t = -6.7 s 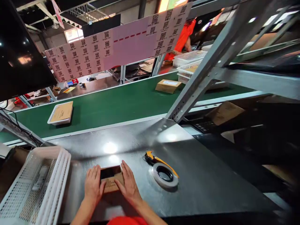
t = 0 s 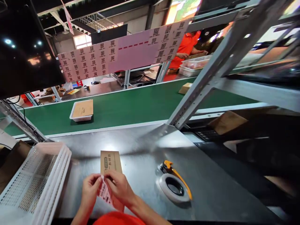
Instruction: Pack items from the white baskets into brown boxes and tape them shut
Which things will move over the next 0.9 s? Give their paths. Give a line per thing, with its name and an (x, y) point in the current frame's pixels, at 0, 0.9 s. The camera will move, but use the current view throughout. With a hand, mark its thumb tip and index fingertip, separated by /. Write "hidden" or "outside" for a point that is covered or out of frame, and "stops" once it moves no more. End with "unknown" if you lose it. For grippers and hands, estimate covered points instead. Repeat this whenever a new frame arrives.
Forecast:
left hand: (103, 176)/(104, 178) (107, 181)/(108, 186)
right hand: (106, 178)/(103, 179) (111, 184)/(110, 185)

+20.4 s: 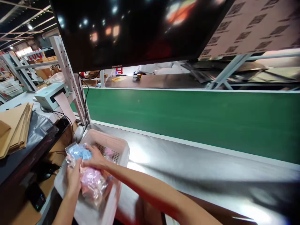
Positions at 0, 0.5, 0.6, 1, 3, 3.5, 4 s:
bunch of blue and pink packets: (84, 166) (95, 147) (110, 152) outside hidden hidden hidden
small pink packet: hidden hidden hidden (117, 137) (111, 129) hidden hidden
bunch of purple and pastel packets: hidden hidden hidden (95, 174) (95, 174) (98, 181) (96, 190)
right hand: (81, 167)/(84, 148) (101, 162)/(103, 131) (118, 171)/(120, 134) outside (115, 132)/(115, 135) (107, 180)/(97, 169) (99, 182)/(95, 175)

